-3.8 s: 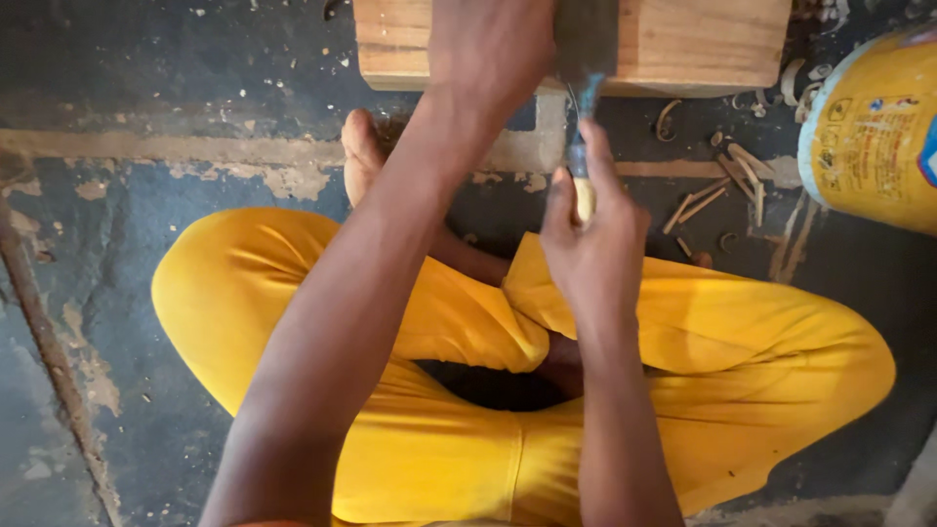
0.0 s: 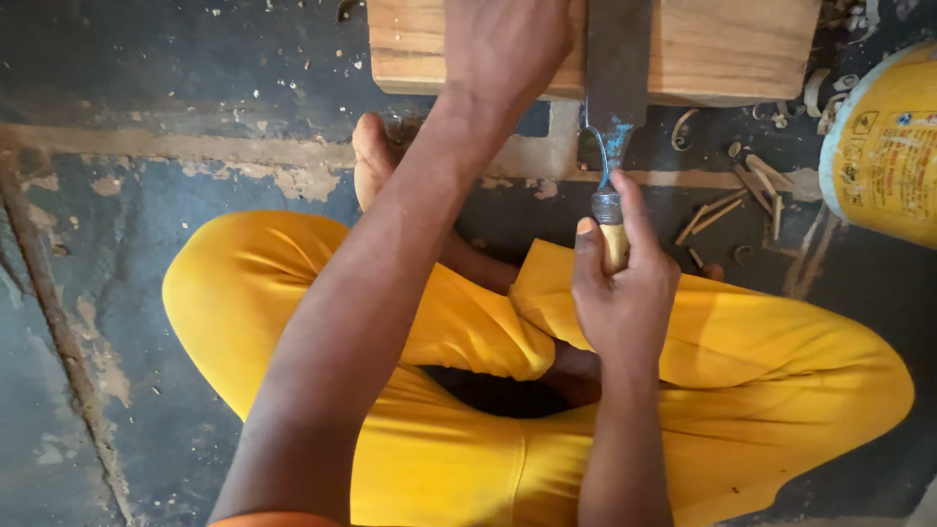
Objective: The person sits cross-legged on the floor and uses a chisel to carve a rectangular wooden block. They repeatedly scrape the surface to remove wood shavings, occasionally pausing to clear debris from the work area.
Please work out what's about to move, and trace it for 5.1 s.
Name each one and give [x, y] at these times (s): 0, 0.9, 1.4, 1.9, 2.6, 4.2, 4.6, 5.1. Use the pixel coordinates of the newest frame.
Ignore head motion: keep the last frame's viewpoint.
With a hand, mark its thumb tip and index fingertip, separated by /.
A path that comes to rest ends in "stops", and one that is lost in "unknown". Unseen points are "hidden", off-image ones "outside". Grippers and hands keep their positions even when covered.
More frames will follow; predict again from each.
wide chisel with wooden handle: [613, 143] [593, 138] [591, 139] [593, 132] [587, 124] [619, 149] [604, 148] [596, 139]
right hand: [587, 226]/[614, 175] [569, 222]/[596, 170] [569, 222]/[596, 167] [574, 207]/[598, 158] [565, 134]/[595, 81] [584, 227]/[621, 179] [575, 225]/[604, 179] [570, 218]/[599, 170]

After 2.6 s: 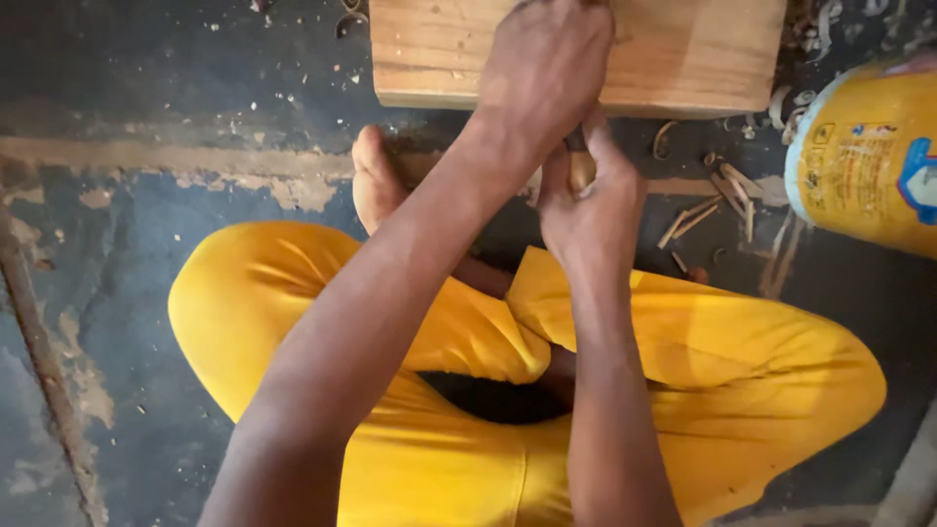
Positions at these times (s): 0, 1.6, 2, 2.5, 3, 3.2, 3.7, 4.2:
wide chisel with wooden handle: [577, 135] [608, 158] [594, 157] [587, 149] [584, 146] [575, 165] [575, 136] [607, 150]
right hand: [558, 144]/[584, 95] [576, 232]/[610, 187] [569, 231]/[595, 187] [563, 224]/[590, 178] [563, 216]/[586, 168] [559, 212]/[580, 160] [562, 144]/[577, 95] [583, 223]/[611, 177]

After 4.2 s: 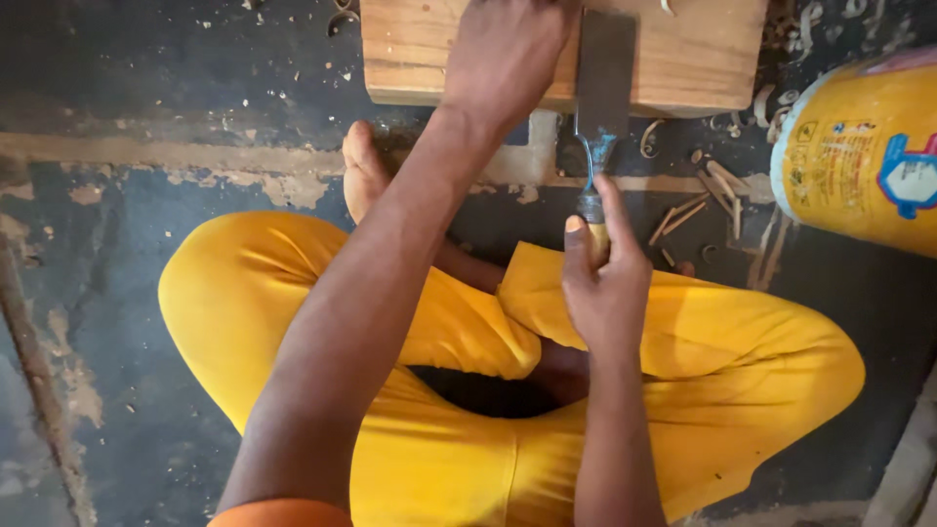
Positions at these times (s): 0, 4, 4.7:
wide chisel with wooden handle: [599, 149] [580, 144] [564, 118]
left hand: [546, 30]/[557, 16] [547, 44]/[550, 32] [582, 64]/[594, 23]
right hand: [577, 219]/[603, 176] [561, 213]/[582, 171] [545, 155]/[547, 154]

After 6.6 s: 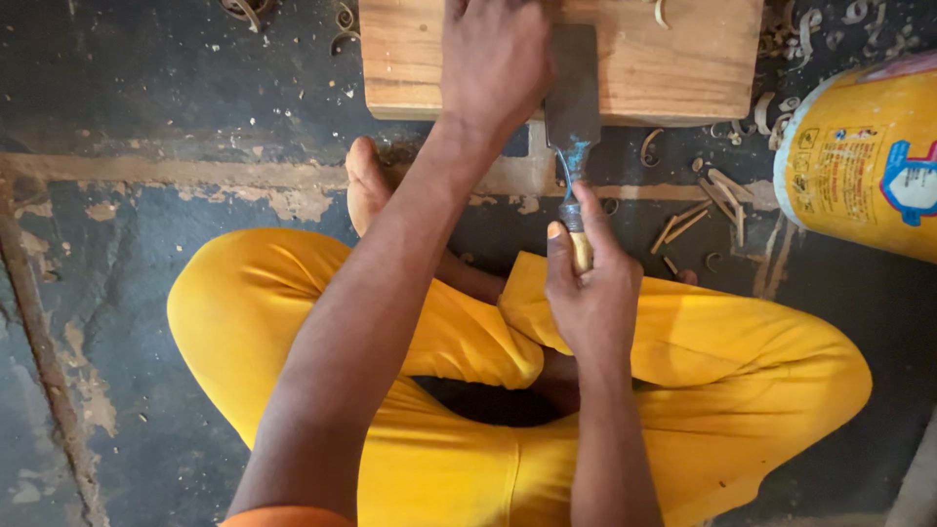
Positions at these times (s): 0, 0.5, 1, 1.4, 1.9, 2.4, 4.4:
wide chisel with wooden handle: [572, 157] [574, 151] [572, 140] [572, 123] [615, 132] [587, 170] [570, 154]
left hand: [527, 37]/[544, 3] [528, 36]/[548, 3] [539, 47]/[554, 2] [570, 79]/[570, 36] [528, 31]/[540, 11] [533, 27]/[545, 13] [534, 49]/[557, 2]
right hand: [555, 227]/[580, 181] [555, 225]/[579, 178] [550, 209]/[574, 161] [547, 172]/[566, 123] [578, 207]/[609, 159] [568, 235]/[591, 191] [551, 218]/[572, 169]

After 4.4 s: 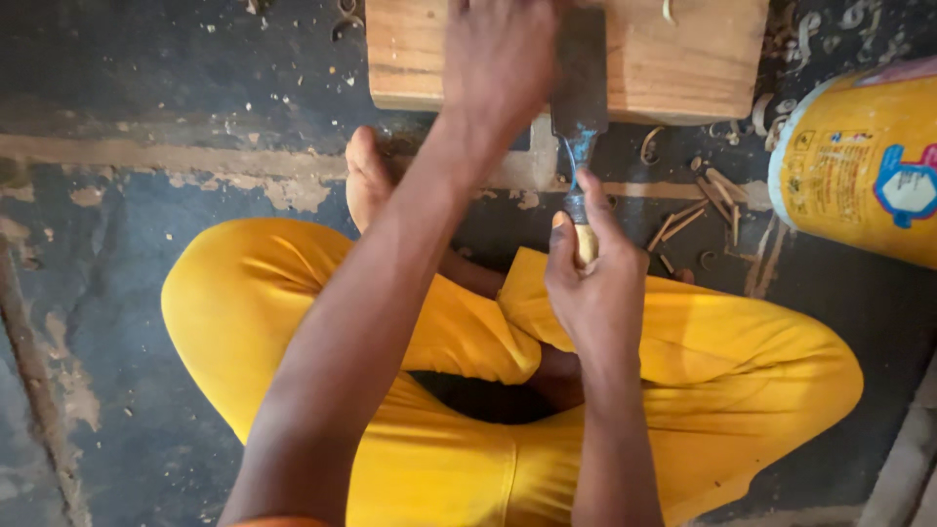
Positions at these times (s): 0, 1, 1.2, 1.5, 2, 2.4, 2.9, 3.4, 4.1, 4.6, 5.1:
wide chisel with wooden handle: [580, 149] [593, 171] [592, 172] [588, 168] [599, 175] [591, 163] [575, 145] [581, 97] [606, 175] [596, 168] [593, 163]
left hand: [544, 41]/outside [546, 24]/outside [544, 27]/outside [550, 22]/outside [532, 17]/outside [537, 19]/outside [547, 52]/outside [563, 47]/outside [573, 10]/outside [526, 8]/outside [528, 7]/outside
right hand: [559, 214]/[582, 165] [572, 235]/[600, 191] [571, 238]/[597, 194] [567, 237]/[595, 192] [575, 239]/[603, 194] [573, 235]/[596, 188] [558, 206]/[581, 158] [564, 172]/[589, 119] [578, 248]/[609, 199] [575, 243]/[603, 198] [572, 240]/[596, 190]

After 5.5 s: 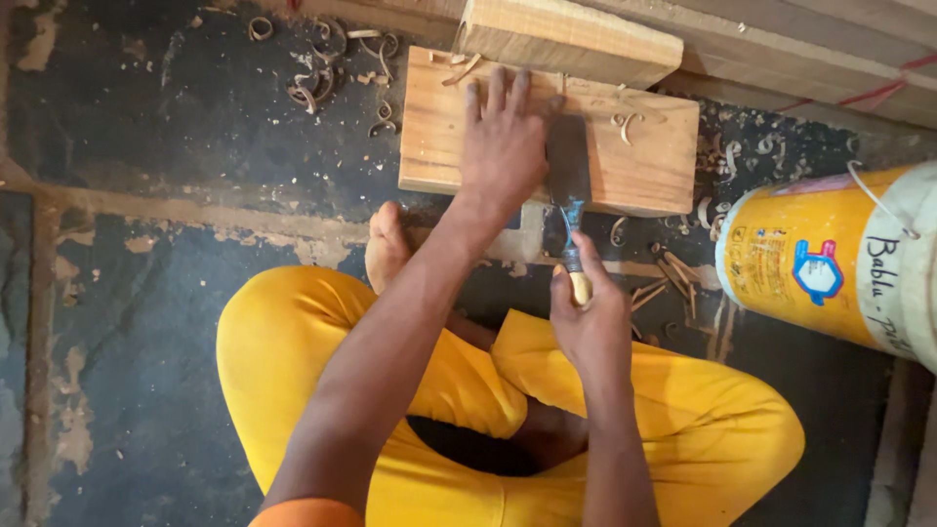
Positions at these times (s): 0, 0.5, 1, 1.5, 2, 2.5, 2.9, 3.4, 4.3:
wide chisel with wooden handle: [571, 218] [565, 206] [559, 176] [583, 249] [566, 241] [572, 230] [575, 234] [574, 248] [560, 255]
small thin wooden stick: [562, 86] [557, 84] hidden hidden hidden hidden hidden [577, 111] [599, 146]
left hand: [526, 142]/[560, 96] [565, 176]/[559, 137] [557, 149]/[564, 97] [546, 137]/[560, 118] [525, 94]/[518, 86] [452, 70]/[435, 32] [514, 74]/[495, 63] [578, 119]/[578, 79] [606, 153]/[611, 119]
right hand: [559, 272]/[575, 233] [551, 256]/[568, 218] [543, 227]/[566, 188] [559, 301]/[580, 264] [538, 299]/[563, 258] [542, 290]/[569, 249] [541, 291]/[571, 245] [551, 310]/[578, 259] [553, 294]/[580, 266]

